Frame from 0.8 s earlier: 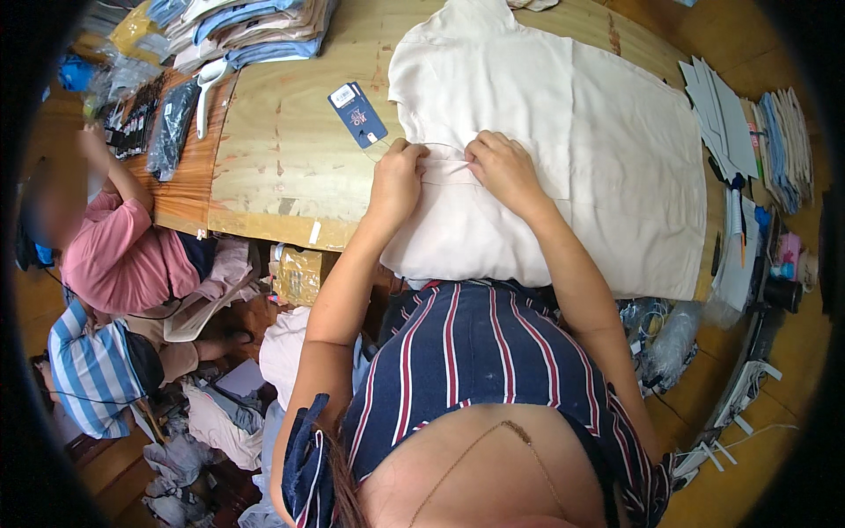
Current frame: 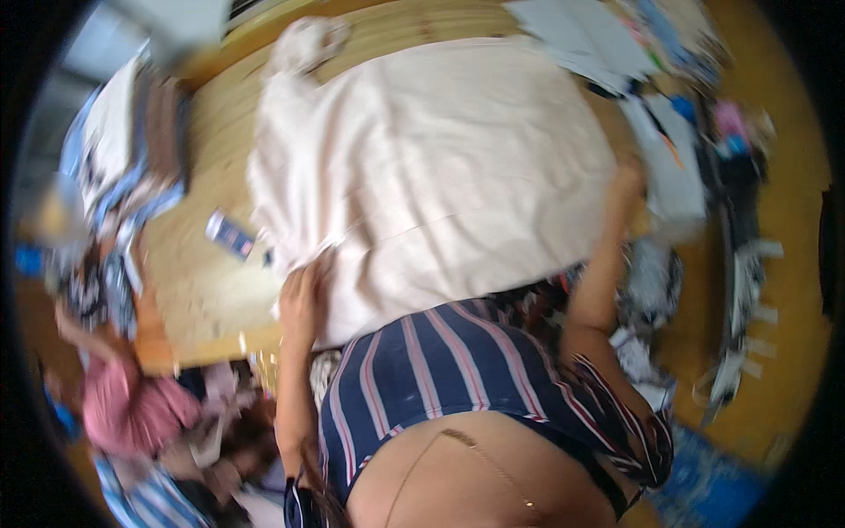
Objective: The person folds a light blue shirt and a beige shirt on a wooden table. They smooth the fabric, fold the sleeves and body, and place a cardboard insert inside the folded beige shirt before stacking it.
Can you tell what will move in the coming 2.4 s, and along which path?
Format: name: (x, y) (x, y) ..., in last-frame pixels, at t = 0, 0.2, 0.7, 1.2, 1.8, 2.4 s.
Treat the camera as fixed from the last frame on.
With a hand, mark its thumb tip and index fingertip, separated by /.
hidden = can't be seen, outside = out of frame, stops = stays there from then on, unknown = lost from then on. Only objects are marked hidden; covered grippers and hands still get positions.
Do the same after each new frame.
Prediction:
beige shirt: (433, 182) (411, 194) (384, 202) (391, 192) (395, 187) (405, 184)
black thread snips: (631, 170) (635, 166) (478, 147) (254, 323) (254, 334) (308, 335)
left hand: (320, 282)/(316, 264) (306, 266)/(301, 248) (324, 255)/(316, 255) (328, 258)/(316, 260) (335, 249)/(331, 246) (334, 257)/(329, 255)
right hand: (614, 163)/(617, 158) (645, 173)/(651, 170) (508, 120)/(504, 107) (350, 238)/(343, 228) (354, 239)/(347, 234) (381, 265)/(370, 267)

